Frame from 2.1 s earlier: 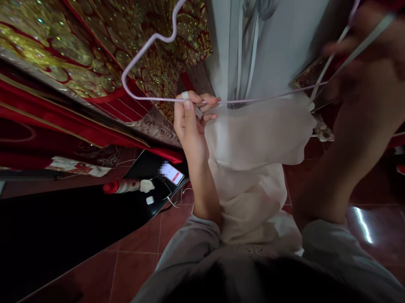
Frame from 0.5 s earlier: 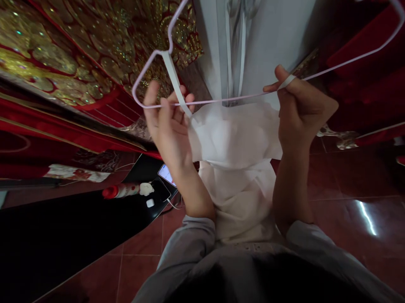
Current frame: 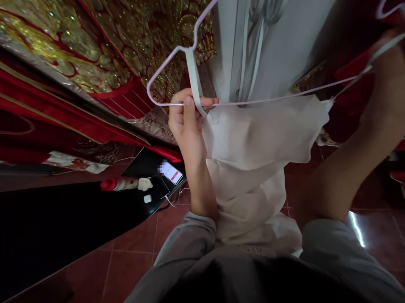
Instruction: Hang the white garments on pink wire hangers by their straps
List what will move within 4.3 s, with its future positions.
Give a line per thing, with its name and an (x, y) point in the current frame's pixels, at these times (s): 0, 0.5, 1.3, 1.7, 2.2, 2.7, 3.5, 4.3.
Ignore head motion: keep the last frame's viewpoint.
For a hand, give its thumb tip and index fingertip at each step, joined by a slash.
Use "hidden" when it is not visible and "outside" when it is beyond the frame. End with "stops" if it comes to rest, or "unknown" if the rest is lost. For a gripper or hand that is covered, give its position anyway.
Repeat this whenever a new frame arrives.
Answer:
pink wire hanger: (282, 52) (285, 57) (285, 60) (278, 57) (289, 50) (283, 56) (266, 61) (287, 50)
white strappy dress: (256, 168) (255, 170) (246, 170) (255, 167) (259, 170) (257, 170) (243, 171) (259, 169)
left hand: (186, 95)/(196, 96) (191, 97)/(201, 98) (168, 88)/(179, 91) (194, 96)/(202, 100) (200, 97)/(207, 102) (206, 96)/(211, 104) (171, 69)/(155, 63) (192, 87)/(206, 98)

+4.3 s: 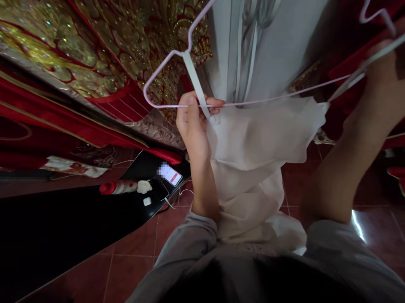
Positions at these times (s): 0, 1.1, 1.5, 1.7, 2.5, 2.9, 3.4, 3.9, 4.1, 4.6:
pink wire hanger: (278, 52) (259, 60) (256, 58) (256, 58) (260, 55) (266, 54) (276, 51) (271, 54) (270, 55) (280, 52)
white strappy dress: (256, 168) (242, 173) (245, 171) (247, 172) (252, 169) (248, 170) (243, 169) (245, 171) (242, 171) (248, 170)
left hand: (187, 90)/(202, 100) (21, 85)/(99, 27) (156, 111)/(158, 94) (174, 103)/(183, 94) (187, 103)/(194, 106) (191, 104)/(199, 106) (144, 102)/(137, 93) (180, 68)/(173, 52) (166, 80)/(159, 71) (186, 92)/(200, 98)
right hand: (374, 55)/(383, 34) (255, 128)/(258, 107) (252, 132)/(257, 106) (265, 128)/(278, 101) unknown

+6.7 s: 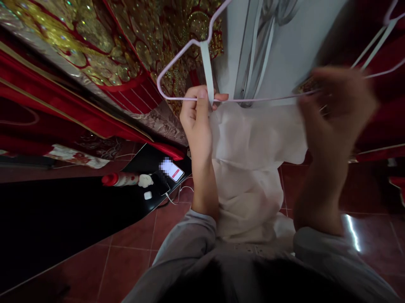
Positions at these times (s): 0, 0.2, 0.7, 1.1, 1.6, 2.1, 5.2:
pink wire hanger: (294, 49) (290, 56) (291, 57) (293, 53) (290, 53) (310, 47) (291, 59)
left hand: (200, 87)/(214, 96) (215, 98)/(233, 113) (175, 85)/(174, 78) (214, 88)/(223, 97) (205, 82)/(215, 98) (217, 89)/(220, 103) (199, 94)/(207, 102)
right hand: (281, 113)/(289, 88) (265, 120)/(269, 98) (269, 119)/(273, 98) (318, 104)/(344, 87) (362, 72)/(345, 94) (396, 80)/outside unknown

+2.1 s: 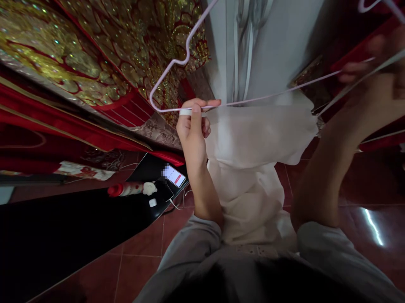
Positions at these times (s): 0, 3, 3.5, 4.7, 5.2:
pink wire hanger: (278, 51) (264, 63) (267, 60) stops
white strappy dress: (253, 168) (248, 170) (243, 171) (252, 169) (253, 167)
left hand: (198, 98)/(204, 110) (183, 104)/(193, 110) (135, 93)/(160, 89) (186, 103)/(196, 107) (189, 103)/(197, 107)

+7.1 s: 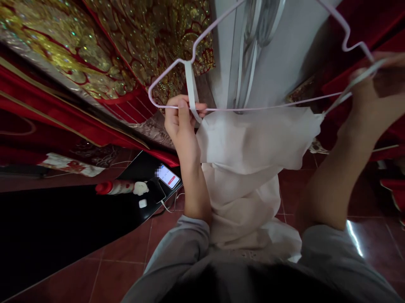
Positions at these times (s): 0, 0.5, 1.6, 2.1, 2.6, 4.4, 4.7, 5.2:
pink wire hanger: (266, 61) (277, 68) (269, 72) (275, 68) (273, 72) (275, 72) (263, 71) (263, 71)
white strappy dress: (250, 175) (248, 174) (241, 173) (250, 173) (246, 173) (250, 173) (243, 172) (242, 174)
left hand: (179, 97)/(189, 103) (184, 102)/(193, 106) (191, 104)/(200, 110) (192, 105)/(199, 109) (197, 107)/(203, 110) (188, 102)/(195, 107) (197, 110)/(204, 114) (143, 105)/(138, 94)
right hand: (350, 78)/(369, 63) (295, 110)/(298, 86) (274, 132)/(297, 98) (327, 75)/(336, 45) unknown

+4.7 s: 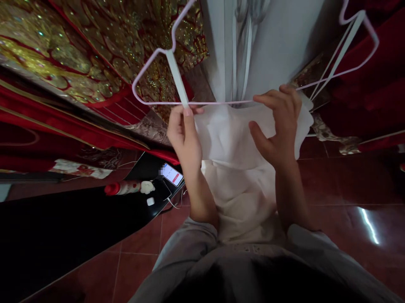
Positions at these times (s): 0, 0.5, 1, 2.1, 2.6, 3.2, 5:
pink wire hanger: (256, 52) (256, 53) (235, 55) (251, 46) (253, 50) (264, 49) (260, 58)
left hand: (186, 106)/(195, 109) (131, 106)/(123, 94) (180, 98)/(196, 107) (185, 96)/(201, 108) (144, 101)/(136, 90) (164, 70)/(157, 54) (178, 97)/(185, 97)

